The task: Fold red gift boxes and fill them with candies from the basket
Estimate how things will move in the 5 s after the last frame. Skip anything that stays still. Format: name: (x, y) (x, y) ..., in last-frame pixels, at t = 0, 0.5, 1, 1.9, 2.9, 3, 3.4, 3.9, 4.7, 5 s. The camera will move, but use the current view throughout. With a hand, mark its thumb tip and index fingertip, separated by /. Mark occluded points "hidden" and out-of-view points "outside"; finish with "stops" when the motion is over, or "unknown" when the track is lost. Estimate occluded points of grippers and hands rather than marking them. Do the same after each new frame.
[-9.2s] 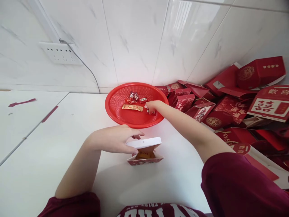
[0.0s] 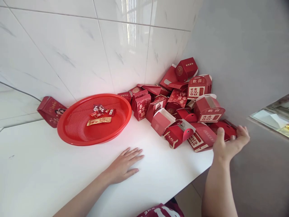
red double-happiness box with cord handle: (209, 109) (205, 110) (168, 115) (112, 174) (115, 176) (123, 164) (136, 124) stops
red gift box with picture panel and scalloped flap: (157, 107) (157, 107) (157, 107) (157, 107) (157, 107) (157, 107) (156, 106) (158, 106) (160, 97) (135, 143)
left hand: (138, 170)/(145, 156) (138, 173)/(145, 158) (131, 177)/(137, 165) (103, 164)/(108, 165) (105, 169)/(111, 172) (104, 165)/(112, 163) (104, 164)/(110, 160) (104, 164)/(110, 160) (102, 163)/(108, 159) (86, 154)/(90, 147)

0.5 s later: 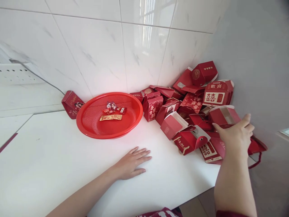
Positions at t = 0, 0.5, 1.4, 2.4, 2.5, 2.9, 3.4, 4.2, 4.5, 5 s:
red double-happiness box with cord handle: (224, 117) (190, 117) (126, 167) (128, 170) (135, 160) (150, 122) stops
red gift box with picture panel and scalloped flap: (168, 110) (168, 110) (168, 110) (168, 110) (168, 110) (168, 107) (169, 108) (174, 98) (147, 142) (128, 159)
left hand: (146, 172)/(153, 158) (139, 174)/(145, 164) (117, 157)/(119, 159) (117, 161)/(122, 165) (117, 158)/(123, 158) (116, 157)/(121, 154) (117, 157)/(121, 154) (115, 156)/(119, 153) (102, 145)/(106, 139) (114, 153)/(119, 152)
right hand: (212, 122)/(252, 115) (186, 143)/(206, 104) (131, 157)/(133, 158) (142, 143)/(141, 148) (150, 138)/(148, 144) (169, 109)/(166, 108) (173, 109)/(172, 107) (188, 96)/(184, 92) (157, 122)/(162, 114) (129, 144)/(120, 147)

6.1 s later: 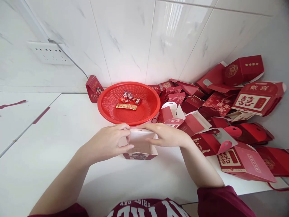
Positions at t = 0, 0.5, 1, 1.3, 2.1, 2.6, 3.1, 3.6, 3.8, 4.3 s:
red gift box with picture panel and scalloped flap: (140, 145) (134, 143) (131, 145) (131, 145) (133, 144) (134, 142) (134, 141) (134, 141) (133, 141) (131, 142)
long gold snack packet with red characters: (126, 107) (126, 107) (126, 106) (125, 105) (133, 142) (131, 136) (134, 136) stops
left hand: (133, 144)/(128, 144) (121, 138)/(136, 133) (121, 138)/(138, 132) (123, 139)/(137, 133) (130, 144)/(137, 138) (132, 145)/(136, 137) (130, 145)/(140, 130) (128, 133)/(132, 135) (126, 130)/(133, 128) (126, 128)/(129, 135)
right hand: (148, 140)/(136, 129) (140, 113)/(136, 113) unknown

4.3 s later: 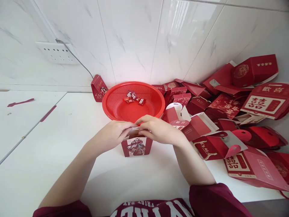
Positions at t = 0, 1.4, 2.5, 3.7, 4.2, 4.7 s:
small bunch of red wrapped candies: (141, 101) (138, 99) (149, 116) (143, 118) (138, 136) hidden
left hand: (131, 128)/(134, 135) (128, 132)/(139, 134) (129, 129)/(136, 131) (135, 144)/(141, 134) (130, 136)/(135, 133) (133, 135)/(132, 119)
right hand: (140, 132)/(138, 135) (134, 102)/(135, 100) (142, 111)/(143, 107) (143, 124)/(143, 115) (145, 129)/(140, 122) (151, 133)/(145, 123)

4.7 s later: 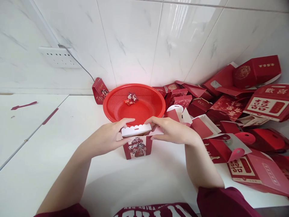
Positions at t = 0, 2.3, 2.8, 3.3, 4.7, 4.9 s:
red gift box with picture panel and scalloped flap: (137, 143) hidden (98, 94) (99, 90) (96, 92) (98, 94)
right hand: (152, 137)/(146, 126) (157, 131)/(155, 129) (160, 129)/(158, 128) (161, 125)/(158, 125) (163, 125)/(161, 125) (164, 125)/(161, 125)

